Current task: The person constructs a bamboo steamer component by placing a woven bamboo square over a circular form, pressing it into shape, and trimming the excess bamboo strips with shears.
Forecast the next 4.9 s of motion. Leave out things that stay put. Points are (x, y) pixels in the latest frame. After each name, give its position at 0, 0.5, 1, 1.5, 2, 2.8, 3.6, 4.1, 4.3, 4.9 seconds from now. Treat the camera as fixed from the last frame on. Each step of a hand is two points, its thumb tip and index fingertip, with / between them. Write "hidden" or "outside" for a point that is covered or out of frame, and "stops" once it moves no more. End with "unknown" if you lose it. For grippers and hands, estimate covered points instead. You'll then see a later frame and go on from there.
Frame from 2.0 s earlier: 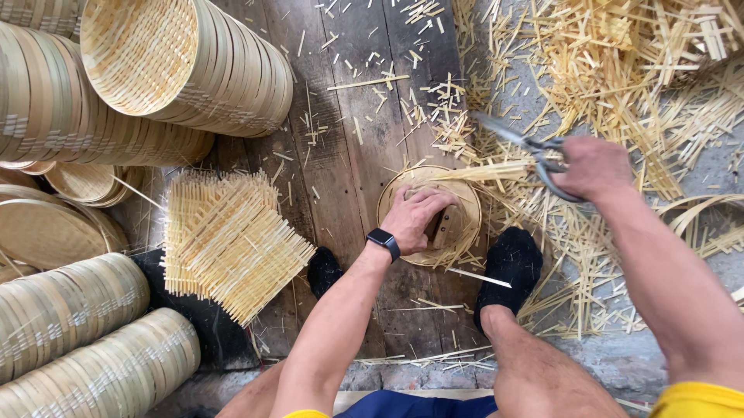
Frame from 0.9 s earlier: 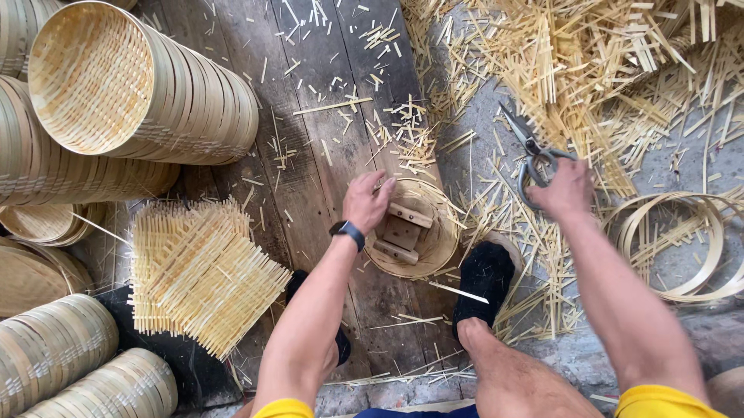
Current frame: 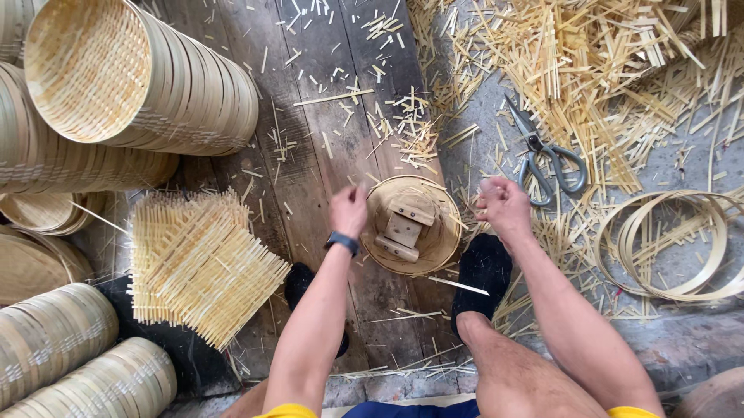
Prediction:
round wooden form with handle: (410, 225) (410, 230) (408, 228) (407, 210) (409, 209) (400, 206) (476, 217) (442, 224) (405, 219) (380, 219)
round woven bamboo tray: (410, 226) (411, 230) (408, 229) (407, 212) (410, 211) (395, 193) (377, 225) outside stops
left hand: (365, 184)/(361, 192) (368, 216)/(361, 214) (372, 252)/(370, 253) (397, 253)/(392, 253) (399, 252)/(394, 251) (373, 216)/(374, 191) (348, 243)/(354, 234) (411, 200)/(422, 208) (367, 210)/(369, 205) (257, 294)/(224, 267)
right hand: (482, 181)/(486, 182) (455, 228)/(461, 224) (454, 227)/(459, 226) (453, 223)/(457, 222) (455, 217)/(467, 204) (409, 214)/(415, 194) (509, 226)/(489, 203) (480, 224)/(450, 206) (467, 206)/(435, 203) (436, 222)/(430, 219)

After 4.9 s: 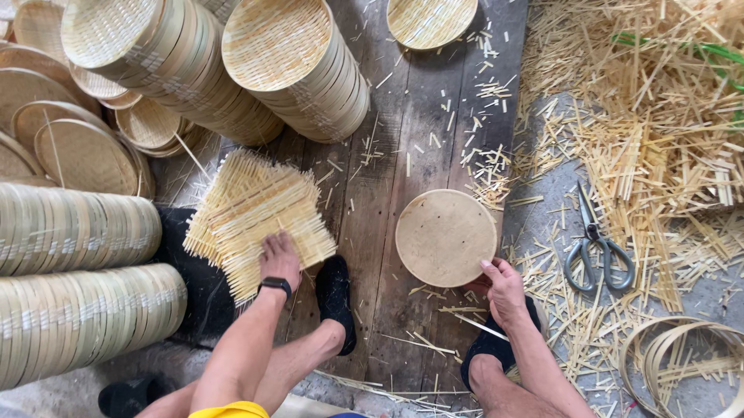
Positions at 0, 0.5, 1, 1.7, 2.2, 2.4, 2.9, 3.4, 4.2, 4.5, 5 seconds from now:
round wooden form with handle: (446, 238) (449, 256) hidden hidden hidden hidden hidden hidden hidden hidden hidden
woven bamboo square mat: (267, 236) (401, 226) (448, 239) (445, 236) (455, 248) (461, 252) (457, 251) (458, 251) (457, 253) (458, 252) (458, 239)
left hand: (294, 267)/(279, 231) (396, 244)/(408, 230) (403, 235)/(383, 207) (394, 238)/(388, 231) (422, 208)/(428, 193) (437, 213)/(454, 187) (443, 234)/(444, 189) (442, 234)/(453, 196) (444, 234)/(450, 194) (444, 235)/(450, 194) (417, 241)/(384, 206)
right hand: (485, 263)/(479, 259) (523, 255)/(504, 251) (497, 256)/(500, 251) (491, 255)/(498, 250) (526, 272)/(543, 291) (496, 245)/(525, 216) (479, 242)/(491, 198) (481, 239)/(488, 192) (480, 239)/(481, 198) (478, 240)/(480, 201) (506, 263)/(538, 244)

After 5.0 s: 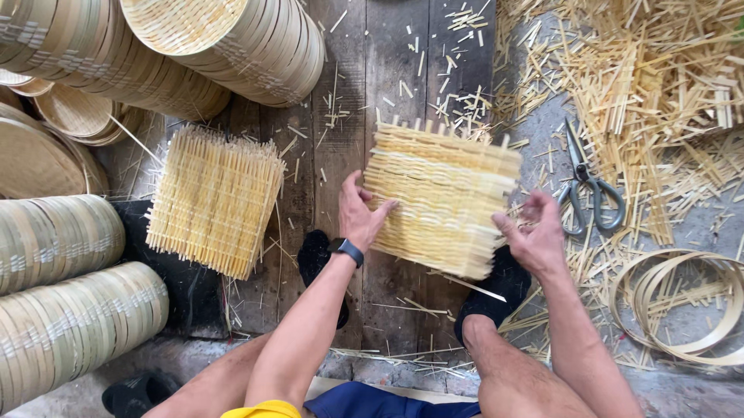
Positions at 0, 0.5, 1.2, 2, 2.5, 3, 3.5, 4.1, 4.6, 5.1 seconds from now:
bamboo hoop: (693, 308) (693, 308) (693, 308) (693, 308) (742, 318) outside outside outside outside (422, 384)
bamboo hoop: (674, 302) (674, 302) (674, 302) (674, 302) (674, 302) outside (705, 295) stops
left hand: (397, 205)/(357, 171) (381, 203)/(375, 195) (388, 207)/(354, 179) (423, 249)/(439, 211) (428, 248)/(442, 208) (426, 245)/(442, 205) (429, 249)/(443, 208) (466, 223)/(486, 228) (424, 236)/(419, 296) (410, 212)/(435, 250)
right hand: (493, 219)/(527, 193) (485, 208)/(488, 201) (487, 211)/(492, 204) (510, 207)/(518, 203) outside outside outside (610, 332)/(671, 308) (448, 310)/(435, 297) (433, 254)/(440, 230)

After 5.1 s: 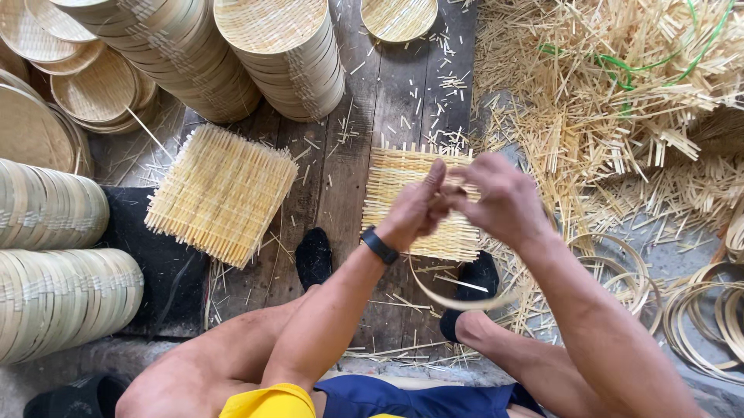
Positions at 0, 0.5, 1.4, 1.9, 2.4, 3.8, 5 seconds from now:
woven bamboo square mat: (418, 203) (418, 203) (418, 203) (418, 203) (418, 203) (418, 203) (425, 180)
bamboo hoop: (471, 244) (443, 208) (419, 179) (409, 199) (408, 200) (406, 202) (418, 189)
left hand: (432, 165)/(443, 200) (395, 153)/(396, 172) (349, 160)/(359, 167) (362, 197)/(363, 186) (359, 196)/(357, 192) (360, 199)/(355, 195) (415, 150)/(413, 150)
right hand: (448, 194)/(455, 175) (507, 167)/(489, 175) (475, 181)/(472, 178) (451, 202)/(456, 197) (452, 203)/(454, 197) (450, 204)/(455, 201) (384, 232)/(386, 198)

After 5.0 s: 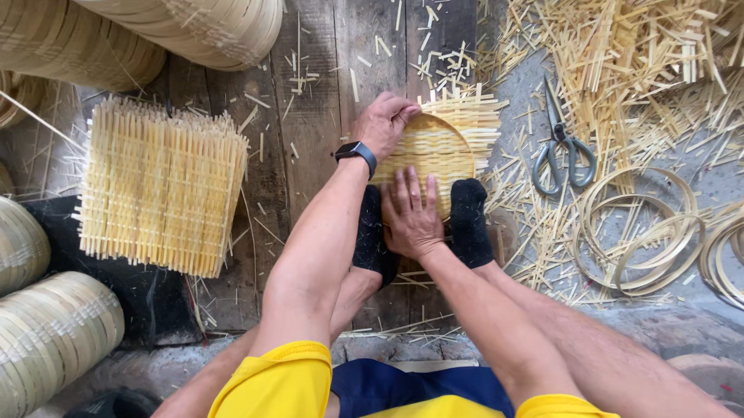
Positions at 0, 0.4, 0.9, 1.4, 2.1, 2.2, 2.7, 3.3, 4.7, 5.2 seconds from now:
metal shears: (559, 136) (559, 136) (559, 136) (559, 136) (559, 136) (559, 136) (559, 136) (559, 136) (487, 191) (487, 173)
round wooden form with handle: hidden hidden hidden hidden hidden hidden hidden (399, 187) (423, 196) (431, 194)
woven bamboo square mat: (432, 157) (421, 170) (418, 172) (416, 173) (412, 181) (412, 181) (417, 178) (404, 193) (427, 201) (434, 199)
bamboo hoop: (423, 168) (418, 173) (417, 173) (416, 174) (413, 180) (413, 181) (416, 175) (399, 191) (420, 200) (428, 198)
left hand: (415, 108)/(414, 106) (414, 112)/(417, 109) (416, 106)/(408, 118) (412, 109)/(405, 119) (358, 144)/(354, 161) (356, 142)/(355, 162) (423, 147)/(405, 114) (367, 244)/(377, 229) (440, 212)/(410, 155) (442, 217)/(425, 157)
right hand: (386, 219)/(383, 180) (416, 152)/(420, 118) (432, 115)/(429, 121) (448, 116)/(442, 138) (366, 128)/(390, 121) (364, 128)/(388, 120) (556, 140)/(564, 132) (527, 209)/(534, 199) (480, 211)/(508, 191) (493, 186)/(511, 178)

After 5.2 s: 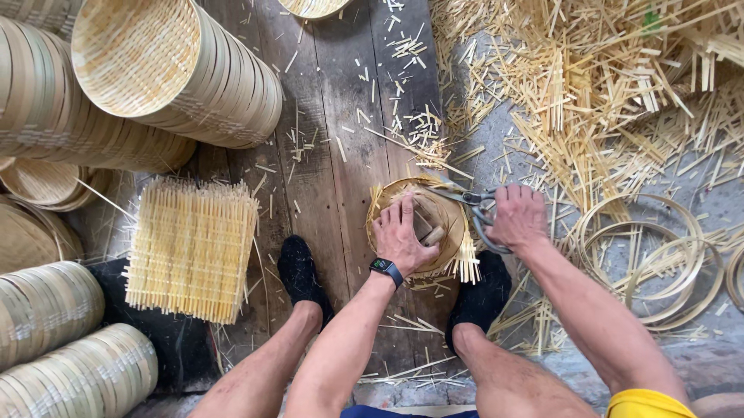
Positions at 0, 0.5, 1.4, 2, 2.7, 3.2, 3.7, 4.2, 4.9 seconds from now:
metal shears: (474, 200) (477, 207) (467, 195) (473, 199) (460, 198) (451, 194) (456, 199) (455, 201) (467, 202)
round wooden form with handle: (421, 224) (422, 225) (420, 224) (418, 227) (413, 232) (410, 230) (408, 233) (405, 229) (403, 226)
woven bamboo square mat: (423, 229) (422, 231) (418, 228) (416, 230) (410, 233) (407, 230) (407, 233) (405, 229) (403, 226)
bamboo hoop: (418, 228) (419, 229) (418, 226) (416, 230) (411, 233) (409, 230) (407, 234) (404, 229) (402, 226)
left hand: (436, 245)/(410, 191) (431, 251)/(416, 192) (433, 248)/(411, 189) (413, 259)/(431, 203) (434, 245)/(412, 198) (425, 258)/(431, 213) (413, 260)/(434, 233) (424, 246)/(391, 196) (434, 231)/(387, 193)
right hand: (490, 211)/(507, 202) (492, 217)/(509, 213) (490, 204)/(503, 201) (502, 206)/(511, 203) (481, 208)/(496, 195) (469, 202)/(491, 195) (473, 210)/(494, 198) (474, 209)/(492, 204) (486, 204)/(501, 201)

